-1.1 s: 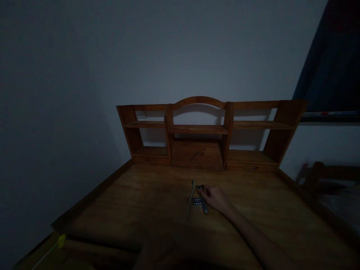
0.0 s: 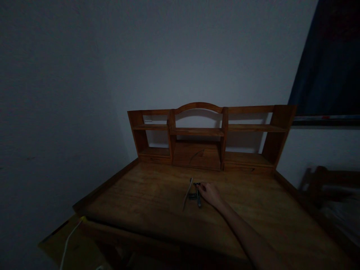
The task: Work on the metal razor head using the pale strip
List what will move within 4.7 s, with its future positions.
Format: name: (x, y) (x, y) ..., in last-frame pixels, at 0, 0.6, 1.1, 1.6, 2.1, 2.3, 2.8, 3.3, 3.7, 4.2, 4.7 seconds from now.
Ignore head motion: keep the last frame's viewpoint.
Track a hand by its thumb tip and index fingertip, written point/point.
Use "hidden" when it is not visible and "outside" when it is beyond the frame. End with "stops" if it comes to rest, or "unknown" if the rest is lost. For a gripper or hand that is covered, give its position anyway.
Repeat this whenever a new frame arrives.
silver and black razor handle: (199, 197) (200, 196) (206, 178) (203, 178) (204, 179) (206, 178) (206, 181) (206, 179) (211, 179) stops
dark razor blade cartridge: (197, 184) (197, 183) (198, 170) (196, 173) (195, 173) (199, 172) (198, 175) (198, 172) (194, 173) (195, 184) (195, 193)
right hand: (199, 185)/(200, 191) (198, 189)/(200, 193) (205, 177)/(204, 179) (202, 178)/(200, 177) (201, 178)/(199, 178) (203, 176)/(201, 181) (202, 177)/(204, 185) (204, 176)/(206, 184) (210, 173)/(208, 181) stops

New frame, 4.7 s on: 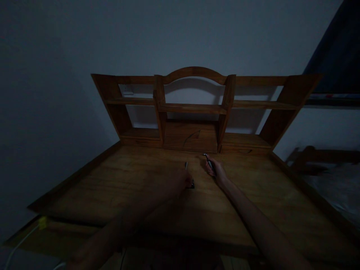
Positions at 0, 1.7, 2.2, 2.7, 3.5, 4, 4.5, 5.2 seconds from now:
silver and black razor handle: (210, 164) (208, 166) (209, 163) (209, 157) (205, 159) (207, 159) stops
pale toothbrush-like strip: (186, 169) (183, 179) (182, 160) (185, 153) (190, 157) (192, 156) (190, 152) (191, 155)
left hand: (189, 184)/(190, 186) (184, 173)/(185, 167) (183, 162)/(184, 163) (186, 155)/(188, 157) (190, 159)/(192, 152) (192, 160)/(195, 151) (191, 160)/(191, 148) (188, 160)/(192, 152)
right hand: (209, 156)/(207, 165) (207, 160)/(203, 165) (207, 160)/(205, 160) (206, 160)/(205, 159) (202, 160)/(201, 163) (206, 159)/(203, 161) (206, 160)/(211, 167) (210, 155)/(213, 168)

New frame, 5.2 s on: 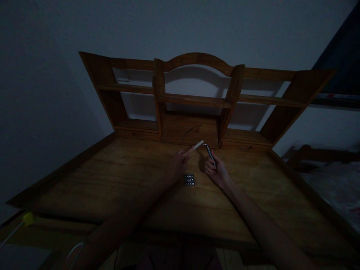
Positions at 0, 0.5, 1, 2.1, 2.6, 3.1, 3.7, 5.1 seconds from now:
pale toothbrush-like strip: (192, 150) (194, 149) (191, 148) (186, 147) (189, 144) (188, 144) (197, 149) (189, 148)

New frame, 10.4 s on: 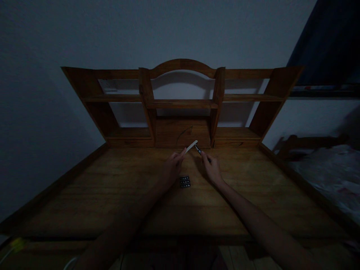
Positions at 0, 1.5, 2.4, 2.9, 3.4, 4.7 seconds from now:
right hand: (204, 154)/(202, 163) (203, 154)/(202, 163) (204, 154)/(201, 158) (204, 154)/(203, 155) stops

